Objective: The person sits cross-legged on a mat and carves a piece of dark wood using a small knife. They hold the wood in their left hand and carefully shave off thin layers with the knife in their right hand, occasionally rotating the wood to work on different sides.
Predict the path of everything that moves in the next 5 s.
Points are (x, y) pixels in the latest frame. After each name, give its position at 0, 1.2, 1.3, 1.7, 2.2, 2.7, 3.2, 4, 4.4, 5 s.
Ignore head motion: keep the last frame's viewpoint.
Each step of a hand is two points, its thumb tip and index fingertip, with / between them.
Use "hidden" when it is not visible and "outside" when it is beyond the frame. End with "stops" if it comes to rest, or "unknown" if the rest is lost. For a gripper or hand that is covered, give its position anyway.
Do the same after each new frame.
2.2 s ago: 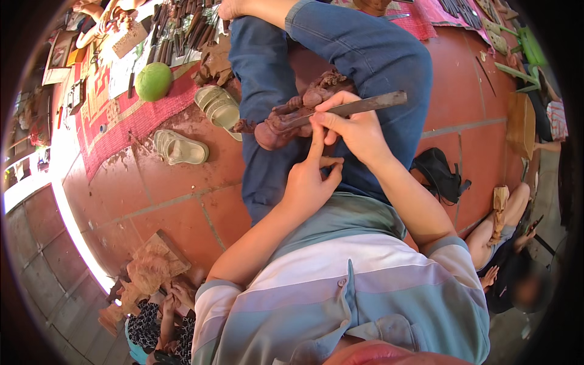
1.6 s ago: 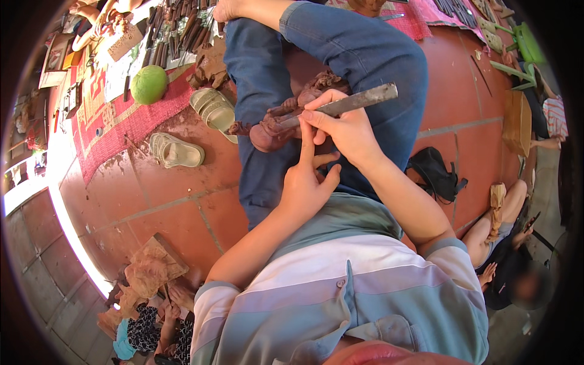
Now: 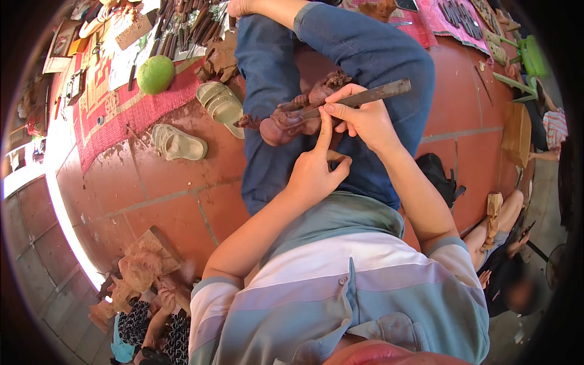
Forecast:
flat steel carving knife: (356, 99) (358, 100) (352, 103) (343, 105) (360, 105) (350, 105) (352, 106) (358, 103) (354, 108) (389, 93)
left hand: (344, 165)/(315, 111) (344, 162)/(313, 111) (338, 164)/(297, 119) (337, 165)/(293, 121) (343, 169)/(317, 119) (342, 168)/(307, 120) (342, 171)/(307, 121) (347, 168)/(313, 118) (346, 172)/(309, 121) (329, 167)/(327, 137)
right hand: (327, 106)/(331, 103) (328, 105)/(331, 104) (312, 112)/(316, 112) (309, 114)/(310, 112) (327, 109)/(329, 107) (316, 114)/(319, 111) (319, 113)/(321, 110) (327, 109)/(328, 107) (321, 114)/(321, 111) (362, 91)/(361, 90)

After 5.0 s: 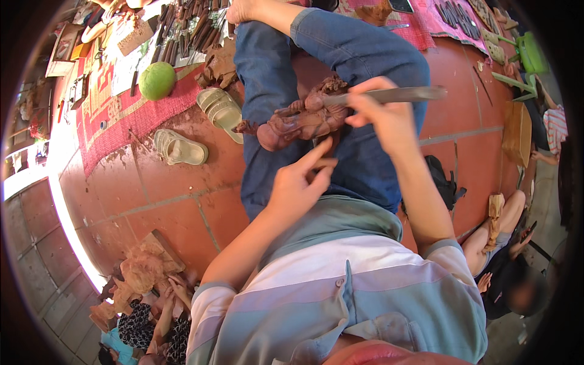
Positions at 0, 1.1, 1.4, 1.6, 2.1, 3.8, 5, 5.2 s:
dark carved wooden statue: (303, 121) (299, 95) (279, 90) (270, 82) (278, 75) (348, 118) (358, 131) (357, 137)
flat steel carving knife: (383, 96) hidden hidden hidden (445, 62) (491, 165) (440, 132) (440, 135)
left hand: (325, 171)/(323, 141) (258, 75)/(257, 74) (227, 65)/(235, 67) (222, 56)/(236, 55) (281, 87)/(247, 67) (370, 83)/(348, 37) (358, 111)/(332, 61) (351, 123)/(315, 56)
right hand: (356, 95)/(355, 94) (412, 78)/(401, 69) (405, 105)/(393, 96) (406, 117)/(396, 108) (444, 48)/(428, 33) (496, 152)/(491, 128) (427, 118)/(427, 112) (424, 120)/(423, 114)

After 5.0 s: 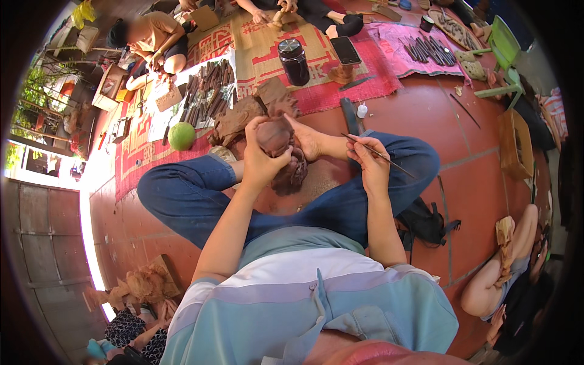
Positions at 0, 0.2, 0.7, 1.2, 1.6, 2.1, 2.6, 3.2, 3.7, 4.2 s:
dark carved wooden statue: (285, 160) (279, 162) (260, 156) (246, 162) (247, 160) (281, 137) (259, 145) stops
flat steel carving knife: (377, 153) (376, 156) (358, 142) (298, 119) (321, 141) (320, 135) (286, 134) (280, 82) (244, 88) (252, 68)
left hand: (288, 147)/(263, 116) (280, 155)/(249, 115) (249, 119)/(249, 102) (228, 145)/(228, 133) (231, 145)/(230, 129) (282, 97)/(283, 90) (256, 101)/(253, 93) (243, 107)/(241, 105) stops
right hand: (359, 144)/(359, 139) (355, 146)/(354, 141) (337, 135)/(334, 128) (271, 124)/(272, 120) (300, 134)/(295, 131) (302, 128)/(293, 129) (261, 131)/(252, 140) (255, 90)/(255, 87) (231, 97)/(233, 93) (233, 89)/(235, 86)

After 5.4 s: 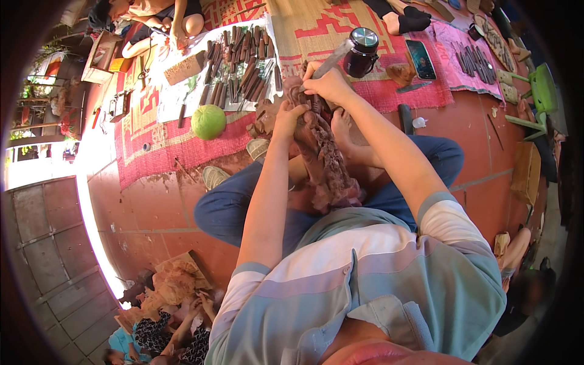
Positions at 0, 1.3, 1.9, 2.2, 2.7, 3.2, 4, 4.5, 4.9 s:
flat steel carving knife: (328, 64) (315, 76) (329, 87) (336, 91) (327, 95) (330, 79) (314, 92) (316, 88) (329, 83)
right hand: (301, 85)/(305, 81) (299, 89)/(302, 85) (303, 92)/(307, 91) (304, 92)/(307, 92) (300, 95)/(304, 95) (300, 91)/(304, 91) (296, 92)/(299, 90) (295, 93)/(299, 93) (301, 93)/(304, 92)

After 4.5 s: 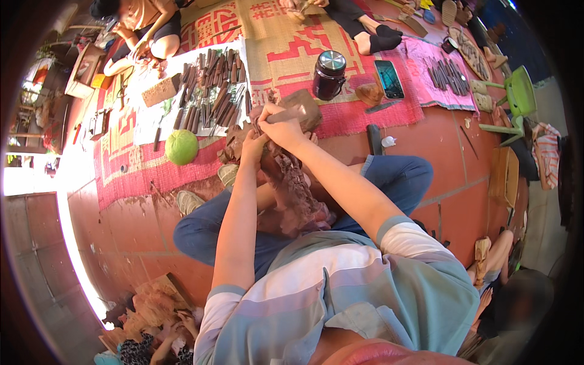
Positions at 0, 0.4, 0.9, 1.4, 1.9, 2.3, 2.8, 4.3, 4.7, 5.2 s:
flat steel carving knife: (283, 115) (295, 109) (294, 116) (296, 106) (298, 114) (290, 111) (263, 93) (246, 105) stops
right hand: (262, 120)/(266, 120) (268, 120)/(270, 119) (270, 120)/(274, 119) (269, 119)/(272, 117) (269, 121)/(273, 119) (267, 119)/(272, 117) (263, 120)/(261, 114) (255, 117)/(256, 114) (254, 114)/(255, 112) (248, 114)/(255, 116)

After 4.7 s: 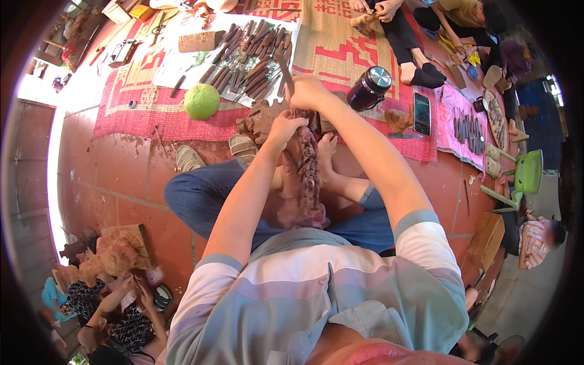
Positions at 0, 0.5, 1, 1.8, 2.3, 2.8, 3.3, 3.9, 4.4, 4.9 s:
flat steel carving knife: (287, 78) (287, 82) (296, 71) (282, 87) (293, 70) (292, 86) (305, 71) (310, 72) (298, 80) (302, 80)

